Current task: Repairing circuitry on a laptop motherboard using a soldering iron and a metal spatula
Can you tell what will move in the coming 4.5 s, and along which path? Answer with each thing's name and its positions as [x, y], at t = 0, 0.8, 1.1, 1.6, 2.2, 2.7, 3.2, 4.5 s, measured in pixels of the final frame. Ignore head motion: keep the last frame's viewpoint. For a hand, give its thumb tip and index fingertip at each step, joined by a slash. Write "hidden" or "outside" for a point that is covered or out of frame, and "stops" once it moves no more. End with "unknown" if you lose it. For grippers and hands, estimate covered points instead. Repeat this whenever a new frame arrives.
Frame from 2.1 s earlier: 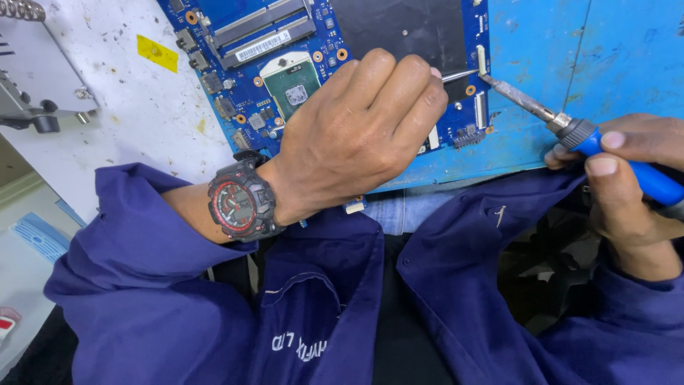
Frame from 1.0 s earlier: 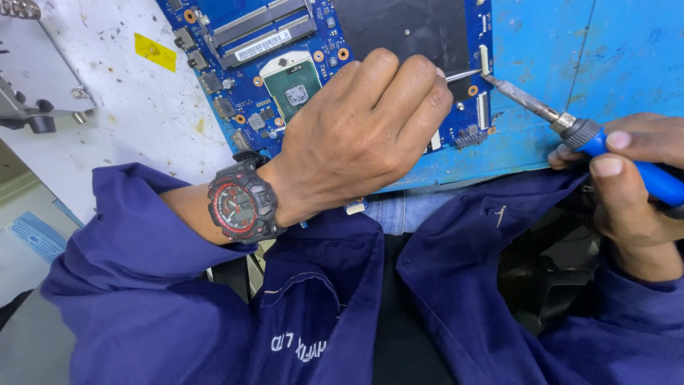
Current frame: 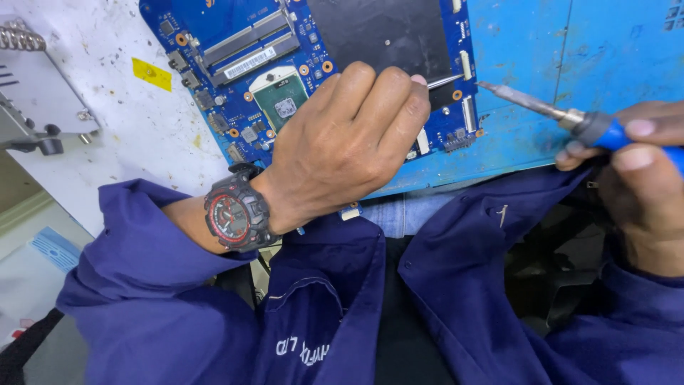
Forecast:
blue soldering iron: [594, 128] [575, 111] [563, 110] [528, 129] [536, 130] [523, 131] [533, 131] [530, 129]
left hand: [416, 77]/[408, 93] [416, 84]/[426, 80] [413, 85]/[423, 85] [407, 85]/[422, 86] [404, 86]/[419, 89] [404, 86]/[419, 89] [406, 88]/[418, 88] [400, 91]/[416, 90]
right hand: [631, 147]/[637, 124] [608, 116]/[611, 92] [589, 123]/[587, 91] [540, 146]/[519, 141] [546, 149]/[531, 162] [536, 153]/[514, 154] [544, 151]/[528, 162] [545, 153]/[525, 148]

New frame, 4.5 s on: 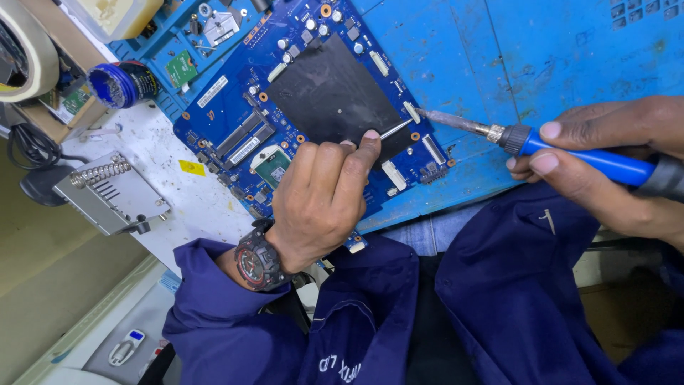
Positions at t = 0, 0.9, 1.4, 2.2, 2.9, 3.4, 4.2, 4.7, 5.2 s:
blue soldering iron: [515, 139] [516, 146] [517, 150] [520, 158] [519, 167] [517, 163] [518, 160] stops
right hand: [531, 163]/[520, 157] [532, 168]/[513, 176] [538, 180]/[532, 140] [544, 184]/[524, 149] [542, 189]/[518, 162] [543, 188]/[526, 154] [542, 185]/[530, 149] [548, 180]/[538, 139] [544, 185]/[531, 142]

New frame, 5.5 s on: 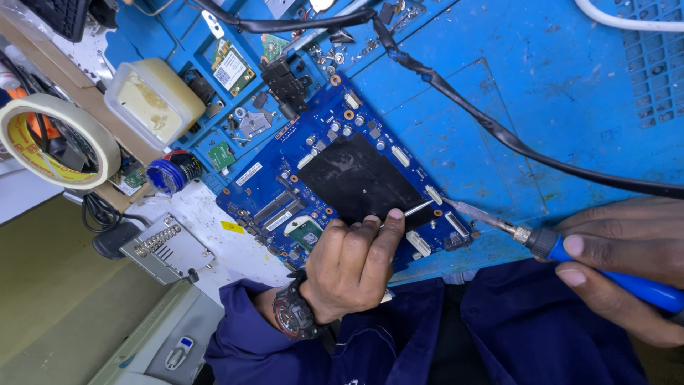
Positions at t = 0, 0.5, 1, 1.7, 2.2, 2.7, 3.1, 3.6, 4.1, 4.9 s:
blue soldering iron: [543, 242] [543, 242] [542, 242] [545, 239] [567, 199] [585, 167] [598, 145] [589, 144] [657, 146] [544, 209]
thin metal spatula: [416, 209] [415, 209] [415, 209] [415, 207] [403, 228] [386, 240] [382, 238] [377, 236] [396, 230] [412, 212]
left hand: [381, 218]/[394, 214] [383, 224]/[394, 215] [378, 223]/[393, 215] [378, 222]/[396, 216] [379, 235]/[386, 225] [367, 247]/[382, 235] [367, 242]/[377, 235] [358, 240]/[375, 231] [371, 237]/[380, 228] [376, 227]/[393, 216]

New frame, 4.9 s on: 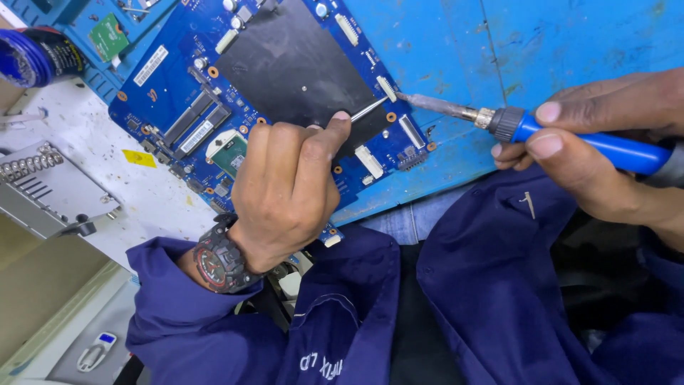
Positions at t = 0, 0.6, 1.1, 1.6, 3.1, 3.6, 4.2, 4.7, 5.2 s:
blue soldering iron: [508, 124] [504, 123] [502, 123] [499, 123] [495, 117] [506, 112] stops
left hand: [322, 129]/[343, 119] [321, 130]/[340, 123] [321, 134]/[342, 123] [312, 134]/[340, 124] [314, 134]/[340, 122] [319, 136]/[333, 127] stops
right hand: [536, 150]/[517, 120] [525, 144]/[499, 143] [520, 147]/[495, 137] [531, 147]/[511, 104] [514, 145]/[490, 136] [525, 141]/[499, 113] [522, 141]/[492, 123] [524, 140]/[499, 107] [523, 140]/[501, 109]

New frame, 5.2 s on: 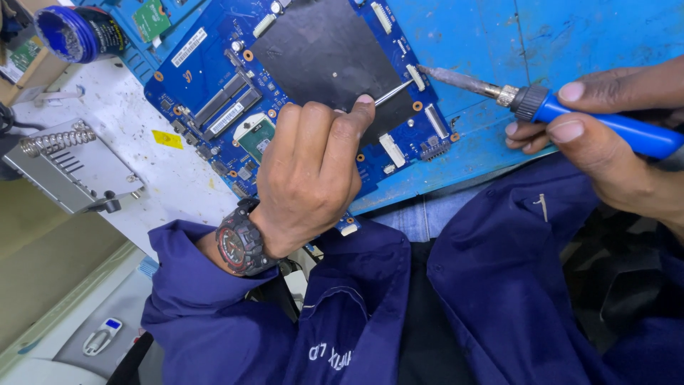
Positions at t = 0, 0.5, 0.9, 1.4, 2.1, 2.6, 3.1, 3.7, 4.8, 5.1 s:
blue soldering iron: [529, 103] [524, 100] [541, 94] [575, 85] [607, 75] [586, 80] [566, 84] [556, 88] outside outside
thin metal spatula: [389, 95] [389, 96] [385, 96] [371, 95] [363, 99] [370, 95] [381, 96] [383, 96] [364, 78] [359, 80]
left hand: [349, 112]/[364, 106] [353, 112]/[365, 105] [342, 108]/[356, 109] [338, 105]/[345, 108] [334, 105]/[341, 115] [336, 103]/[347, 108] [349, 101]/[352, 109] [346, 108]/[356, 104] [345, 88]/[347, 119] [340, 89]/[341, 126]
right hand: [547, 131]/[523, 103] [545, 127]/[515, 112] [558, 118]/[528, 114] [608, 103]/[589, 85] [627, 100]/[576, 109] [629, 99]/[621, 64] [588, 104]/[571, 80] [585, 104]/[581, 63] outside outside

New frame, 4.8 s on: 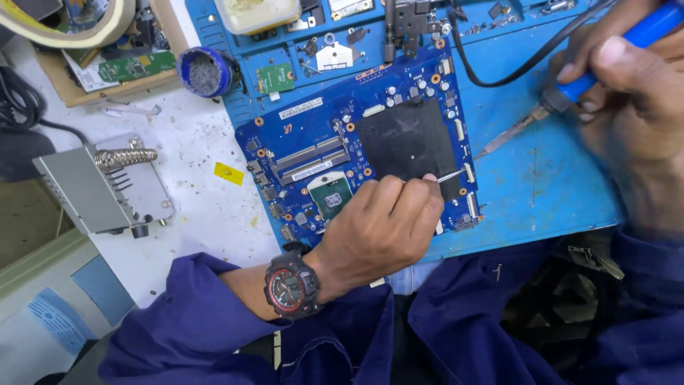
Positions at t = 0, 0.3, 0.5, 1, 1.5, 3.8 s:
blue soldering iron: [558, 98] [543, 106] [540, 106] [540, 108] [540, 109] [557, 108]
left hand: [432, 180]/[424, 200] [429, 179]/[419, 205] [427, 178]/[416, 210] [425, 179]/[414, 210] [425, 180]/[413, 210] [425, 182]/[418, 207]
right hand: [601, 47]/[579, 78] [575, 58]/[557, 76] [572, 55]/[551, 77] [564, 58]/[559, 87] [563, 64]/[560, 80] [585, 63]/[595, 94]

